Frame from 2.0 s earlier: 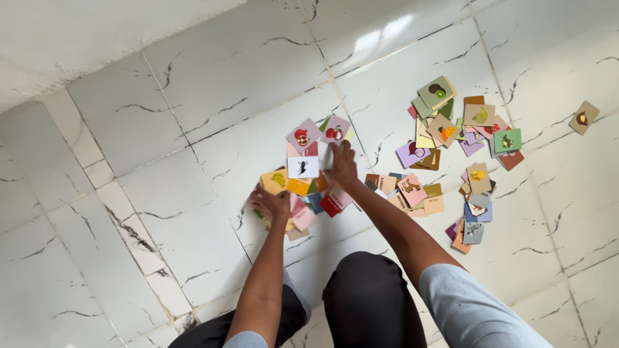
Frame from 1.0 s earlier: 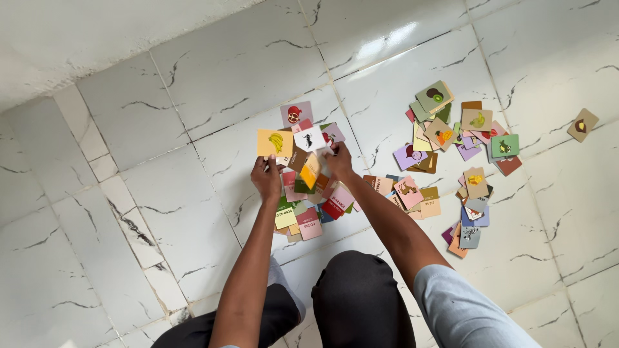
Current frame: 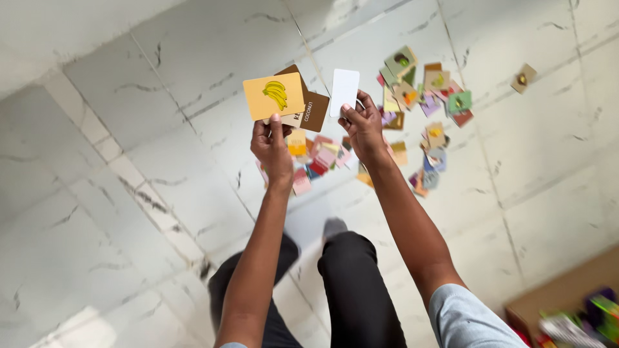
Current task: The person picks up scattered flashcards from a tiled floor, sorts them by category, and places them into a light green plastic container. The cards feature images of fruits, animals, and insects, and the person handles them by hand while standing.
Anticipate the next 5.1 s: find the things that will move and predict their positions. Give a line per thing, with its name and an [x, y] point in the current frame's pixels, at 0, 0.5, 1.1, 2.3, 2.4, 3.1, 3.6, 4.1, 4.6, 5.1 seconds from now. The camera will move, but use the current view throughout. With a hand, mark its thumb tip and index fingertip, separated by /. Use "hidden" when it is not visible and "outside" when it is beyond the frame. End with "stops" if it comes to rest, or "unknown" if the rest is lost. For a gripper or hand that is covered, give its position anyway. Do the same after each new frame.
yellow banana flashcard: [274, 96] [331, 151] hidden outside outside outside outside outside outside outside
white honeycomb flashcard: [344, 93] [495, 134] outside outside outside outside outside outside outside outside
tan and brown peanut flashcard: [293, 85] [383, 116] hidden outside outside outside outside outside outside outside
tan and brown coconut flashcard: [308, 111] [405, 197] outside outside outside outside outside outside outside outside
left hand: [273, 115]/[280, 117] [323, 198]/[333, 189] unknown
right hand: [345, 108]/[351, 92] [519, 169]/[505, 126] outside outside outside outside outside outside outside outside

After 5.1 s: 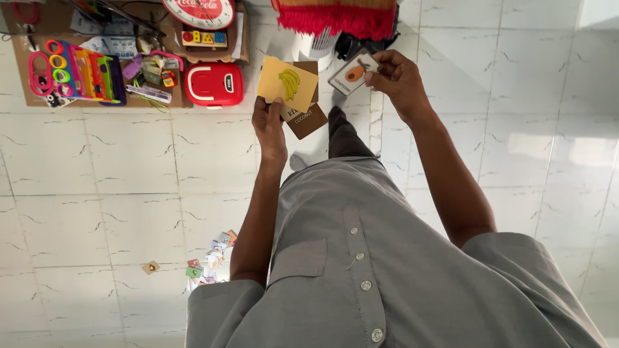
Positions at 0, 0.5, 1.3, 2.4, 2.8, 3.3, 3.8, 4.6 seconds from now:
yellow banana flashcard: [287, 84] outside outside outside outside outside outside outside
white honeycomb flashcard: [353, 73] outside outside outside outside outside hidden hidden
tan and brown peanut flashcard: [308, 71] outside hidden outside outside outside outside outside
tan and brown coconut flashcard: [304, 118] [325, 39] outside outside [299, 7] outside outside [307, 6]
left hand: [278, 101]/[276, 89] [300, 18]/[298, 11] outside outside outside outside outside outside
right hand: [367, 75]/[372, 59] outside outside outside outside outside outside outside

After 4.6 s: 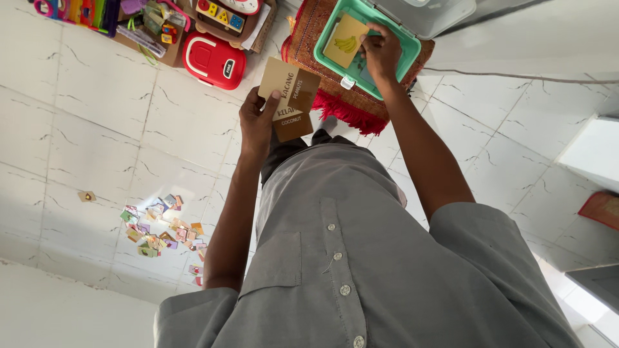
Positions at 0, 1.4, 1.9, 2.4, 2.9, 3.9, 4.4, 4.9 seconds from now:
tan and brown peanut flashcard: [289, 85] [321, 75] [367, 36] [358, 35] [342, 41] hidden hidden hidden
tan and brown coconut flashcard: [290, 119] [314, 113] [313, 93] [297, 95] [295, 97] [349, 48] [345, 44] [342, 42]
left hand: [276, 92]/[277, 90] [309, 83]/[308, 80] [306, 80]/[303, 71] [289, 90]/[280, 70] [287, 93]/[279, 79] [294, 74]/[305, 66] [255, 102]/[270, 95] [259, 104]/[276, 100]
right hand: [364, 36]/[369, 23] [318, 106]/[325, 68] [372, 34]/[363, 32] [369, 40]/[365, 41] [346, 50]/[364, 33] [358, 49]/[366, 31] [356, 45]/[370, 34] [351, 44]/[365, 31]

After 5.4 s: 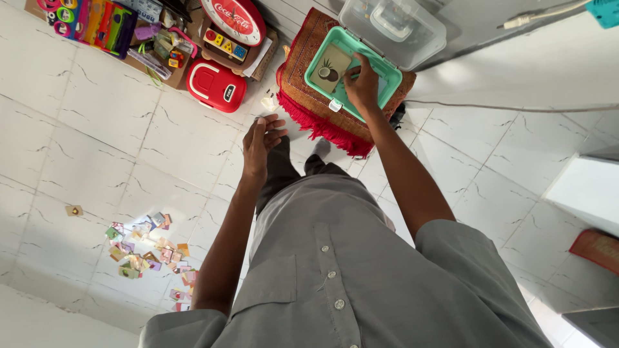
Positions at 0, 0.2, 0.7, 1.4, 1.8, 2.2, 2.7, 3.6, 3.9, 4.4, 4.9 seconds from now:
left hand: [259, 120]/[275, 117] [258, 120]/[274, 116] [242, 129]/[258, 122] [204, 260]/[216, 263] [206, 334]/[228, 343] outside outside outside outside outside outside
right hand: [344, 75]/[353, 55] [338, 74]/[343, 58] [320, 109]/[319, 101] [256, 199]/[251, 194] [225, 256]/[220, 252] [196, 287]/[192, 282] [160, 296]/[157, 293] [164, 307]/[163, 307] [161, 334]/[159, 333] outside outside

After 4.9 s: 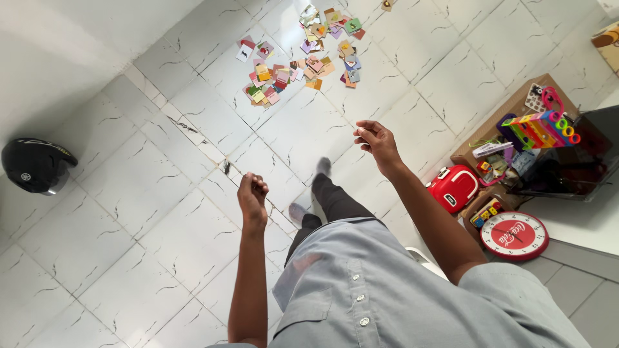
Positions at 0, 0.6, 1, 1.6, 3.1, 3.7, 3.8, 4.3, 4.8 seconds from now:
white ant flashcard: [244, 53] [244, 53] [244, 53] [244, 53] hidden [267, 64] [267, 65] [266, 52] [270, 32]
mauve lychee flashcard: [264, 49] [264, 49] [264, 49] [264, 49] [264, 49] [264, 49] [264, 49] [269, 32] [272, 8]
red and pink dragon fruit flashcard: hidden hidden hidden hidden [282, 72] [277, 66] [277, 66] [293, 36] [303, 26]
orange and cream flashcard: [262, 72] [262, 72] [262, 72] [262, 72] [262, 72] [262, 72] [262, 72] [278, 50] [296, 24]
mauve pomegranate flashcard: hidden hidden hidden hidden outside [253, 12] stops
coral pink flashcard: hidden hidden hidden hidden [252, 44] [263, 57] [263, 58] [259, 41] [262, 20]
green and pale yellow flashcard: hidden hidden hidden hidden [271, 51] [279, 39] [281, 37] [288, 25] [287, 0]
left hand: [248, 173]/[254, 181] [227, 105]/[234, 114] [232, 66]/[238, 73] [214, 21]/[218, 26] [263, 54]/[246, 40] [269, 65]/[255, 58] [269, 65]/[260, 62] [267, 46]/[264, 50] [270, 25]/[268, 30]
right hand: [362, 130]/[357, 126] [332, 46]/[328, 44] [330, 31]/[326, 30] [301, 4]/[300, 6] [277, 63]/[278, 47] [278, 73]/[279, 51] [280, 75]/[278, 52] [295, 36]/[298, 29] [307, 25]/[309, 26]

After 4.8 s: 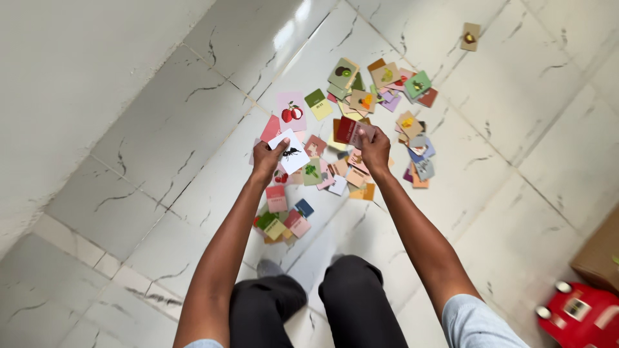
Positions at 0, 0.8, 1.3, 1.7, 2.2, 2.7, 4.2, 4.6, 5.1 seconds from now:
red and pink dragon fruit flashcard: [354, 133] outside hidden hidden hidden hidden hidden hidden hidden
orange and cream flashcard: [339, 130] outside hidden hidden hidden hidden hidden hidden outside
coral pink flashcard: [272, 130] [306, 88] hidden hidden hidden hidden hidden hidden outside
left hand: [288, 140]/[285, 143] [434, 160]/[404, 151] unknown
right hand: [361, 130]/[363, 129] outside unknown

